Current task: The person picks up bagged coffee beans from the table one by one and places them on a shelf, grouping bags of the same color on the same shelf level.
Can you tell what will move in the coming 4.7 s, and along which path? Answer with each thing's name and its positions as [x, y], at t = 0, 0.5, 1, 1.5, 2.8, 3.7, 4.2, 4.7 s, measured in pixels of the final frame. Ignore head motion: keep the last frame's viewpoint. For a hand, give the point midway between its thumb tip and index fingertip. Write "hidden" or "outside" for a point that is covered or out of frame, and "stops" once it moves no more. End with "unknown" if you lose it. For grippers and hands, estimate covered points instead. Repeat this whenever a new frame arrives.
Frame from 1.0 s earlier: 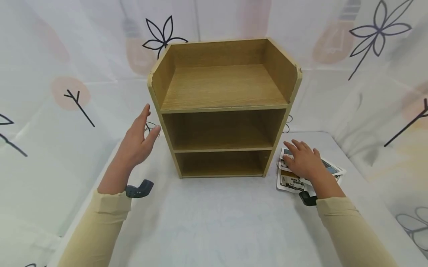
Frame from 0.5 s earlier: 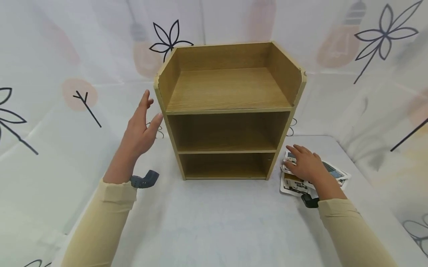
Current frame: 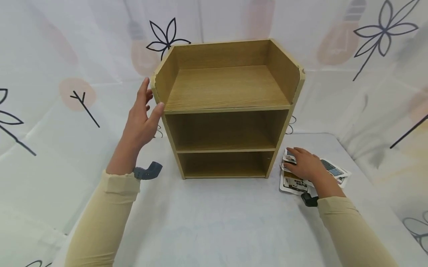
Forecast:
blue and white coffee bag: [294, 157] [293, 157] [293, 157] [295, 157] [302, 145] [314, 135] [299, 127] [281, 115]
left hand: [163, 89] [165, 80] [168, 75] [170, 81] stops
right hand: [294, 157] [293, 159] [296, 160] [299, 156] [322, 142] [338, 130] [326, 121] [311, 109]

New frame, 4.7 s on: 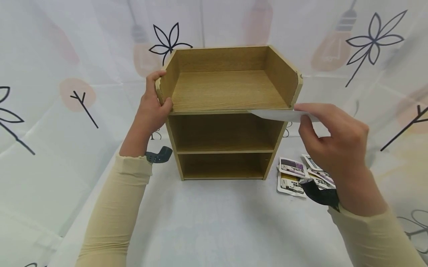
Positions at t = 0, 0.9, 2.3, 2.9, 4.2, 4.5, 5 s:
blue and white coffee bag: [284, 115] [261, 104] [254, 92] [256, 92] stops
right hand: [310, 111] [280, 105] [258, 101] [263, 102] [300, 124] [305, 128] [309, 137]

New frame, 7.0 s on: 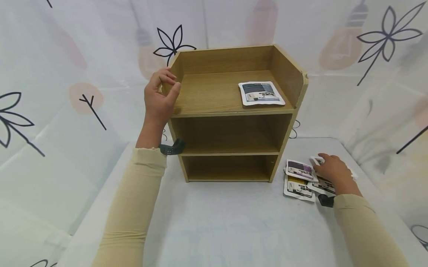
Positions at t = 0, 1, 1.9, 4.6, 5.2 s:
blue and white coffee bag: [320, 162] [328, 157] [346, 140] hidden [260, 99]
left hand: [182, 83] [173, 77] [172, 91] stops
right hand: [325, 161] [339, 161] [361, 140] unknown

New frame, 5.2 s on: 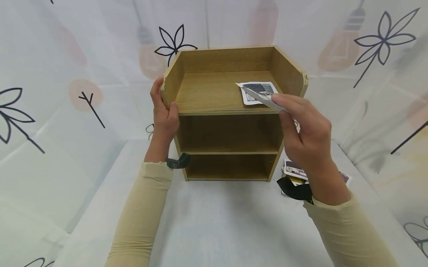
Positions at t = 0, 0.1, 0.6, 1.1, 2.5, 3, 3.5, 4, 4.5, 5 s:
blue and white coffee bag: [262, 98] [255, 97] [232, 103] [220, 105] [212, 98] stops
right hand: [285, 105] [278, 106] [252, 111] [237, 112] [214, 109] [214, 104] [213, 103] [214, 106] [225, 115] [244, 130]

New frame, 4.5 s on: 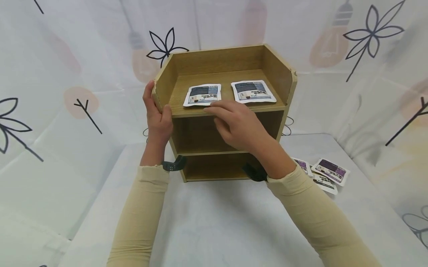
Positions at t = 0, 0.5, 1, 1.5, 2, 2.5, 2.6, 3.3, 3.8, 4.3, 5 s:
purple and white coffee bag: [301, 166] [301, 166] [301, 166] [301, 166] [301, 166] [301, 166] [301, 166] [288, 164] [288, 164] [288, 164] [286, 160]
right hand: [216, 115] [236, 129] [257, 144] [276, 149] [287, 157] [291, 159] [292, 160] [292, 162] [291, 167] [294, 167] [300, 160]

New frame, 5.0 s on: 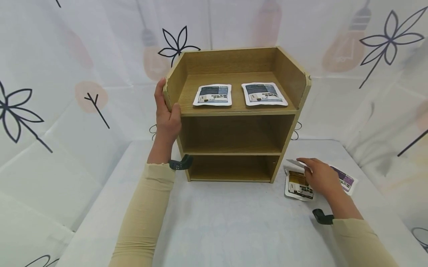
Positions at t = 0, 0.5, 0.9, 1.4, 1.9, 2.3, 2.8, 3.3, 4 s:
purple and white coffee bag: [299, 165] [302, 162] [306, 161] [313, 165] [307, 165] [292, 161] [274, 154] [261, 147] [259, 150]
right hand: [308, 165] [315, 162] [320, 162] [329, 165] [321, 165] [306, 162] [286, 156] [273, 149] [265, 159]

